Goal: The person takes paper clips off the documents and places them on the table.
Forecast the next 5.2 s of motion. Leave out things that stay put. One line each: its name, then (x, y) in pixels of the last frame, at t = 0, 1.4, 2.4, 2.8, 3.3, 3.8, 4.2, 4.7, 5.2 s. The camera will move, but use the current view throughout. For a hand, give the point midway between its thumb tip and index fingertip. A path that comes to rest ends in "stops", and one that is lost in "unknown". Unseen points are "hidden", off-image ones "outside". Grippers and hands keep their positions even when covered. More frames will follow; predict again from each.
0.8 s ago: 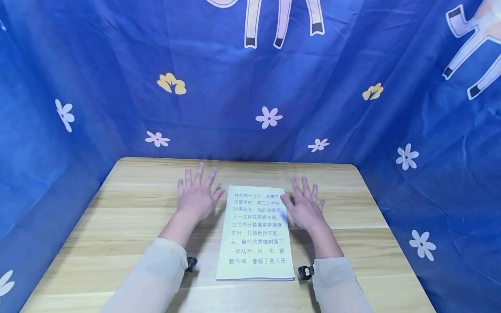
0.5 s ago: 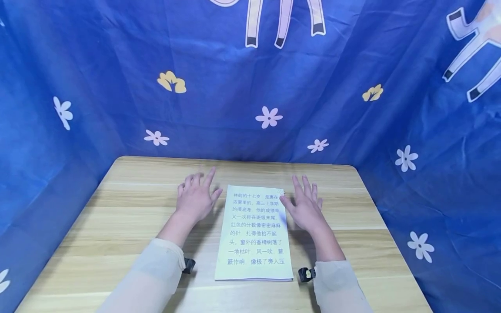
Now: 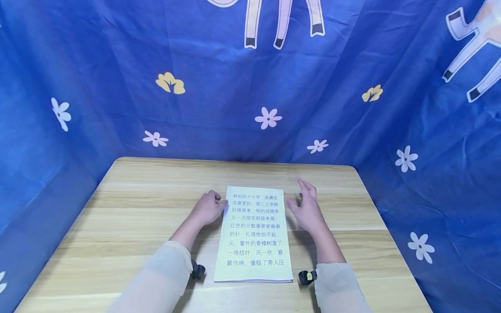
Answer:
right hand: (281, 189) (273, 195) (274, 193) (275, 193) (275, 191) (270, 192) (271, 193) (273, 193) (280, 194)

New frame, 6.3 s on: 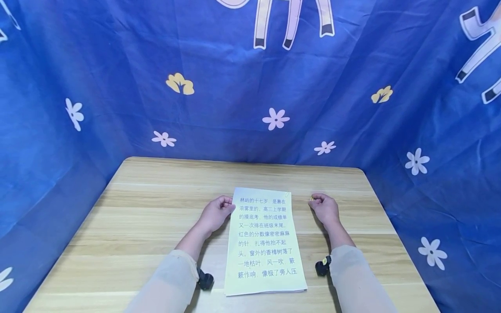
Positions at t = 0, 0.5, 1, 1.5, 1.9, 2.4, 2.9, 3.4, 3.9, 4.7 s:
right hand: (298, 200) (298, 200) (304, 196) (314, 191) (296, 191) (279, 192) stops

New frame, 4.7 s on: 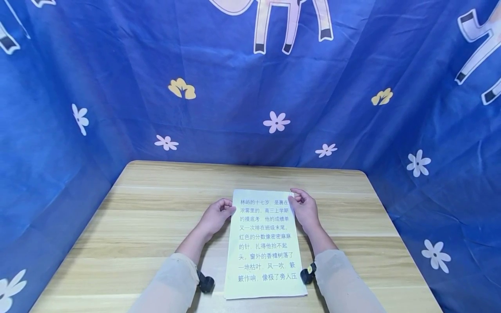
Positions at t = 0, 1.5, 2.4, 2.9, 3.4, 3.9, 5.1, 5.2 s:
small yellow paper clip: hidden (318, 194) (319, 202) (318, 203) (319, 204) (319, 204) (317, 204) hidden
right hand: (277, 194) (304, 193) (307, 204) (307, 204) (307, 204) (308, 204) (307, 196) (306, 196)

